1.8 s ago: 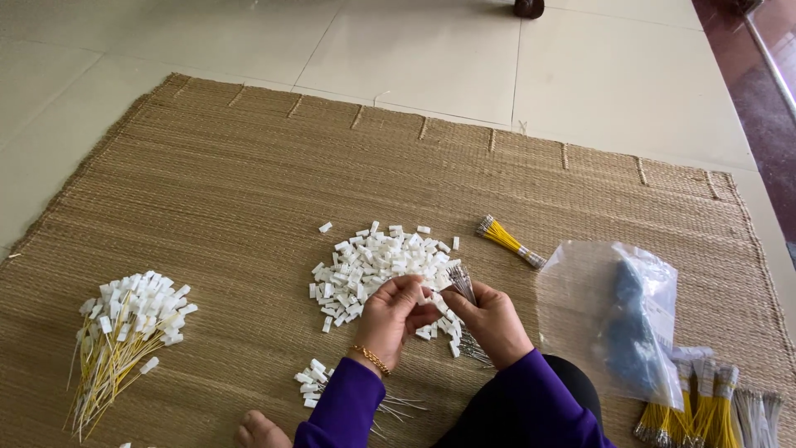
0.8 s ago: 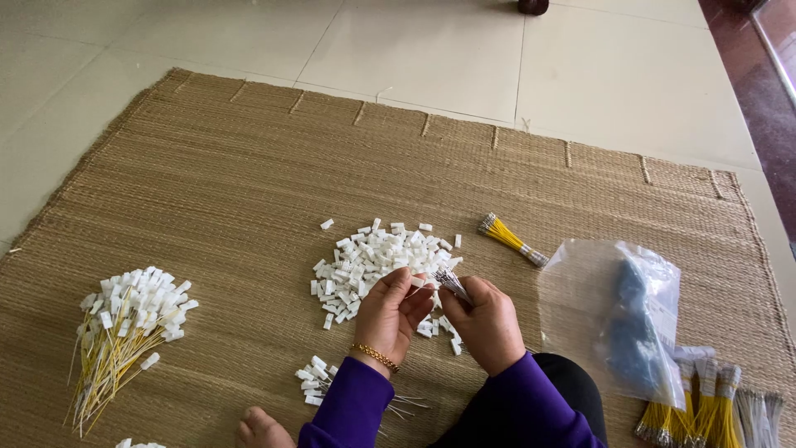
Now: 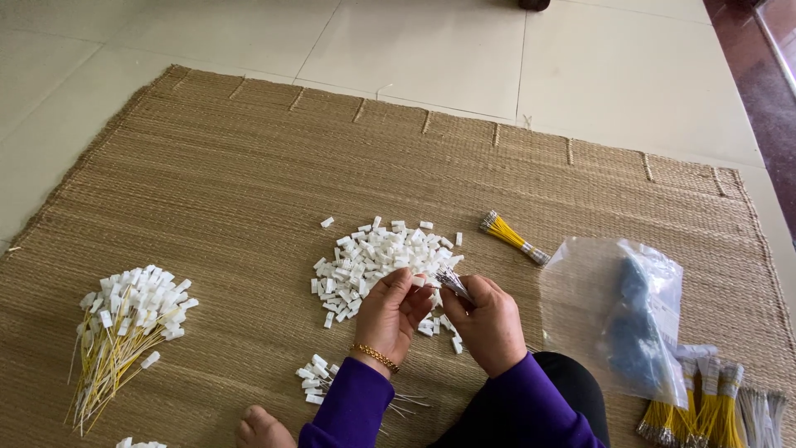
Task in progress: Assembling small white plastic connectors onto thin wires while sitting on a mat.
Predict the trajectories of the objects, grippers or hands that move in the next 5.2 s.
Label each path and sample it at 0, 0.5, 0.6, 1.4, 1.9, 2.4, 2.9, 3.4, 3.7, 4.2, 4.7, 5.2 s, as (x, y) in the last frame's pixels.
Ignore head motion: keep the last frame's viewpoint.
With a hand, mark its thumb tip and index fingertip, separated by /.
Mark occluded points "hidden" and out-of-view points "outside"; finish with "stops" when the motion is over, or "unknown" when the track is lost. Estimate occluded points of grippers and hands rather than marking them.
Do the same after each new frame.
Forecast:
bundle of thin grey wires: (456, 286) (454, 288) (454, 287) (455, 289) (454, 289) (450, 289) (445, 287) (438, 290) (490, 273) (478, 277) (458, 286) (460, 287)
small white plastic connector: (418, 281) (422, 283) (424, 283) (423, 287) (415, 287) (418, 287) (424, 288) (418, 292) (373, 353) hidden hidden hidden
small white plastic connector: hidden hidden hidden hidden hidden hidden hidden hidden hidden (327, 311) (402, 276) (436, 286)
left hand: (405, 275)/(409, 272) (411, 279)/(416, 276) (415, 282)/(415, 276) (412, 283)/(414, 279) (402, 272)/(411, 284) (407, 274)/(412, 284) (414, 275)/(416, 285) (404, 275)/(403, 292) (382, 339)/(373, 348) (335, 323)/(328, 316) (401, 283)/(409, 275) (429, 290)/(436, 286)
right hand: (445, 296)/(456, 300) (443, 297)/(451, 299) (445, 298)/(452, 296) (445, 301)/(451, 300) (445, 301)/(456, 301) (442, 301)/(453, 301) (441, 298)/(449, 301) (429, 301)/(438, 304) (480, 283)/(470, 283) (474, 284)/(461, 290) (448, 293)/(441, 298) (447, 300)/(444, 300)

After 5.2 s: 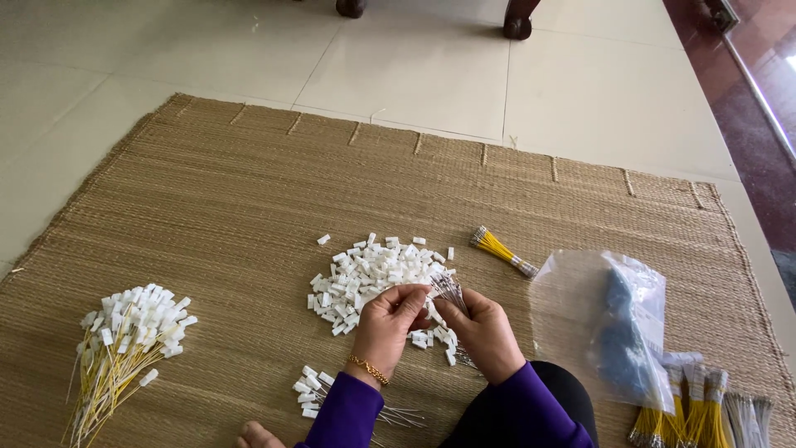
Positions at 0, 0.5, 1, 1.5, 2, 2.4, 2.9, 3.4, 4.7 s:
bundle of thin grey wires: (453, 295) (451, 297) (452, 297) (451, 297) (449, 297) (445, 299) (438, 299) (475, 292) (448, 295)
small white plastic connector: (429, 294) (414, 286) (414, 294) (418, 294) (418, 293) (418, 297) (417, 296) (373, 355) hidden
left hand: (422, 297)/(429, 294) (397, 283)/(404, 276) (400, 286)/(405, 291) (405, 287)/(409, 289) (405, 283)/(409, 288) (407, 285)/(409, 292) (411, 287)/(414, 296) (380, 344)/(375, 350) (425, 294)/(429, 296)
right hand: (440, 308)/(437, 308) (436, 309)/(440, 321) (439, 310)/(444, 320) (437, 309)/(447, 319) (439, 310)/(447, 313) (438, 312)/(447, 308) (436, 311)/(446, 310) (465, 297)/(455, 302) (441, 307)/(451, 325)

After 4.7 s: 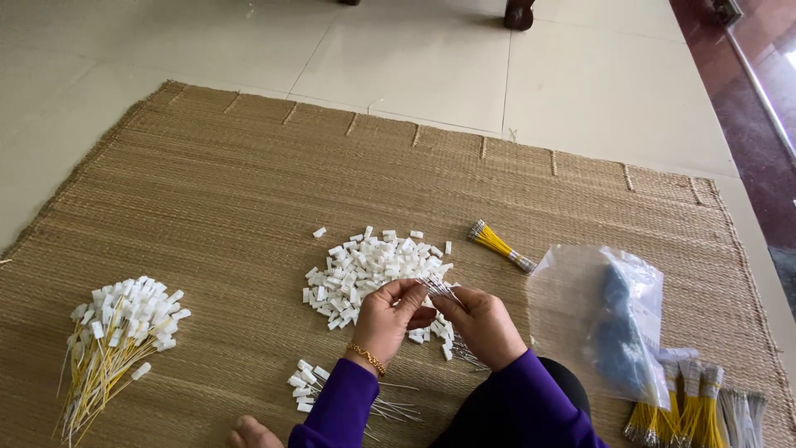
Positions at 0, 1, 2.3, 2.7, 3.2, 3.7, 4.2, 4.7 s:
bundle of thin grey wires: (444, 292) (461, 276) (457, 264) (447, 264) (437, 267) (464, 254) (460, 270) (451, 275)
small white plastic connector: (422, 286) (432, 280) (419, 277) (418, 280) (415, 280) (344, 370) stops
small white plastic connector: hidden hidden hidden hidden hidden hidden (363, 323) (394, 288)
left hand: (421, 291)/(425, 294) (420, 284)/(425, 276) (404, 272)/(419, 267) (405, 274)/(419, 270) (402, 274)/(412, 268) (381, 321)/(381, 332) (369, 333)/(359, 328) (392, 298)/(400, 281)
right hand: (437, 305)/(447, 322) (438, 294)/(444, 292) (454, 280)/(459, 284) (447, 279)/(457, 285) (435, 283)/(444, 286) (453, 269)/(447, 272) (456, 282)/(448, 291) (450, 286)/(440, 295)

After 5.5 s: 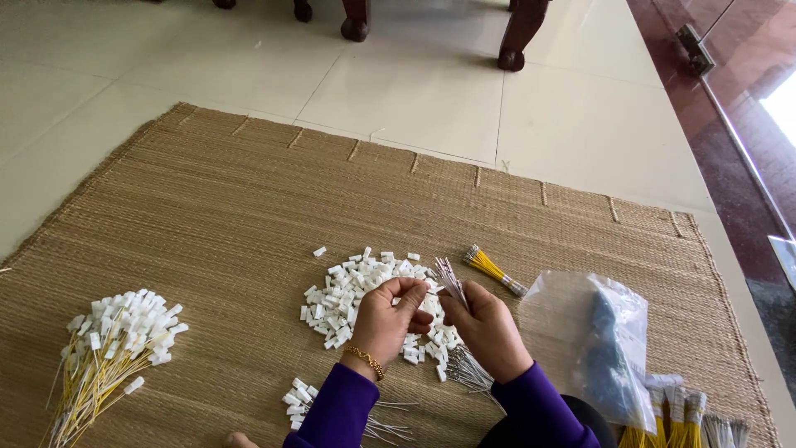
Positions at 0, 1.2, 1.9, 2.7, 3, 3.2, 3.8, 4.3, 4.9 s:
bundle of thin grey wires: (453, 285) (441, 259) (429, 252) (423, 258) (423, 261) (422, 256) (429, 258) (466, 267) (441, 272)
small white plastic connector: (429, 285) (412, 262) (393, 256) (399, 264) (402, 264) (402, 263) (414, 263) (356, 368) hidden
left hand: (425, 292)/(426, 292) (406, 271)/(407, 258) (387, 261)/(392, 251) (391, 268)/(397, 261) (396, 269)/(401, 264) (397, 267)/(401, 260) (411, 266)/(415, 263) (356, 367)/(356, 370) (383, 329)/(388, 328)
right hand: (443, 303)/(442, 304) (433, 273)/(443, 286) (425, 266)/(436, 282) (425, 277)/(433, 286) (423, 277)/(432, 288) (420, 273)/(428, 284) (431, 275)/(440, 284) (456, 279)/(446, 287) (438, 286)/(433, 297)

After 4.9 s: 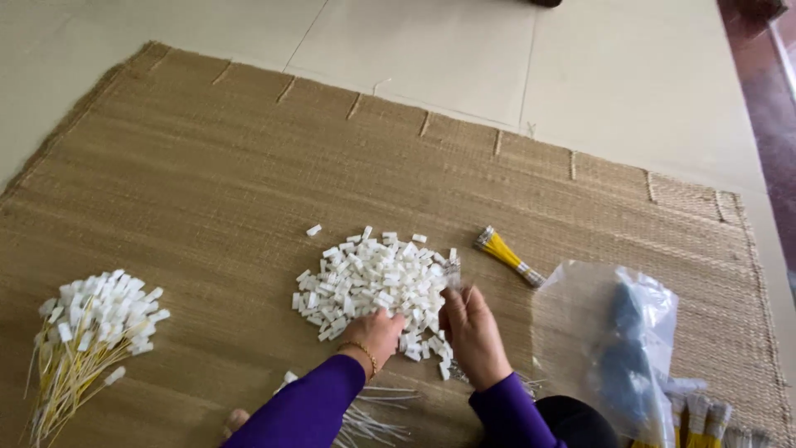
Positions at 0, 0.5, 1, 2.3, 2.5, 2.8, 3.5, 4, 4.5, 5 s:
bundle of thin grey wires: (454, 277) (459, 286) (458, 279) (460, 289) (460, 290) (449, 294) (434, 297) (477, 308) (450, 307) (455, 307)
small white plastic connector: (396, 316) (414, 288) (419, 323) (402, 314) (403, 314) (408, 319) (412, 322) (335, 385) (328, 396) (320, 407)
small white plastic connector: hidden hidden hidden hidden hidden hidden hidden hidden (371, 324) (404, 309)
left hand: (383, 329)/(389, 327) (405, 290)/(411, 281) (412, 315)/(418, 309) (397, 298)/(409, 284) (396, 296)/(405, 284) (399, 304)/(407, 290) (404, 299)/(405, 294) (336, 381)/(339, 380) (360, 341)/(360, 335) (402, 321)/(410, 304)
right hand: (449, 294)/(443, 306) (449, 301)/(450, 319) (448, 296)/(438, 310) (448, 312)/(457, 321) (448, 312)/(464, 326) (446, 316)/(454, 312) (434, 321)/(441, 309) (469, 322)/(460, 327) (442, 323)/(432, 324) (448, 327)/(447, 338)

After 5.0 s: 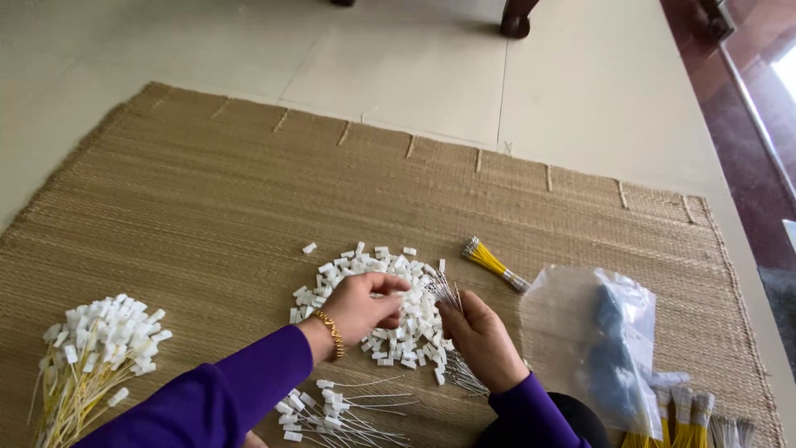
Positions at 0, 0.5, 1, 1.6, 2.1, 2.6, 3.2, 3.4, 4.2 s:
bundle of thin grey wires: (448, 292) (460, 293) (468, 290) (460, 291) (458, 293) (456, 290) (447, 297) stops
small white plastic connector: (402, 295) (430, 292) (407, 296) (412, 296) (419, 296) (422, 299) (425, 300) (424, 304) hidden
left hand: (400, 304)/(407, 291) (426, 305)/(430, 306) (411, 311)/(419, 279) (409, 303)/(420, 288) (409, 303)/(417, 290) (411, 306)/(416, 296) (412, 306)/(417, 295) (413, 310)/(418, 301) (382, 344)/(383, 345)
right hand: (442, 310)/(441, 321) (454, 309)/(453, 324) (446, 307)/(443, 304) (446, 309)/(455, 319) (444, 310)/(444, 305) (444, 307)/(450, 314) (441, 314)/(445, 305) (440, 317)/(445, 314) (439, 316)/(430, 319)

